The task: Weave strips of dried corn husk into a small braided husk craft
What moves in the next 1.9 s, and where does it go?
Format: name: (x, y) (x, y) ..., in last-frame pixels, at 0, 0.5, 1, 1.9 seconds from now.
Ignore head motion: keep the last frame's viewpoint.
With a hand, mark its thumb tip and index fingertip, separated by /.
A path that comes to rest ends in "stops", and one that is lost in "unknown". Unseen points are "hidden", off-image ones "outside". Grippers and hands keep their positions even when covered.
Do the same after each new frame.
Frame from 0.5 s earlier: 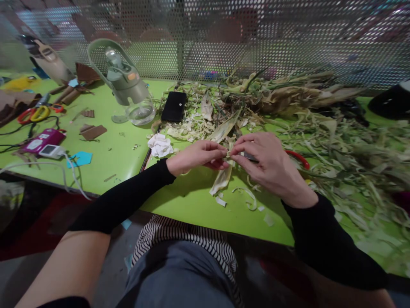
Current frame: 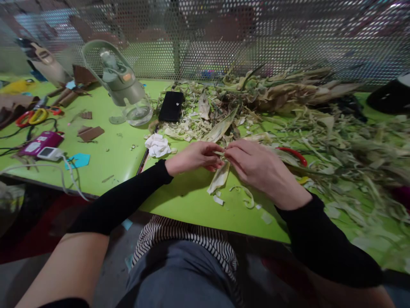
small braided corn husk piece: (223, 156) (221, 155) (221, 154) (223, 145)
left hand: (220, 160)/(228, 157) (222, 160)/(227, 159) (224, 157)/(230, 155) (225, 151)/(232, 147)
right hand: (230, 156)/(223, 157) (227, 155)/(222, 155) (227, 152)/(219, 140) (230, 146)/(225, 135)

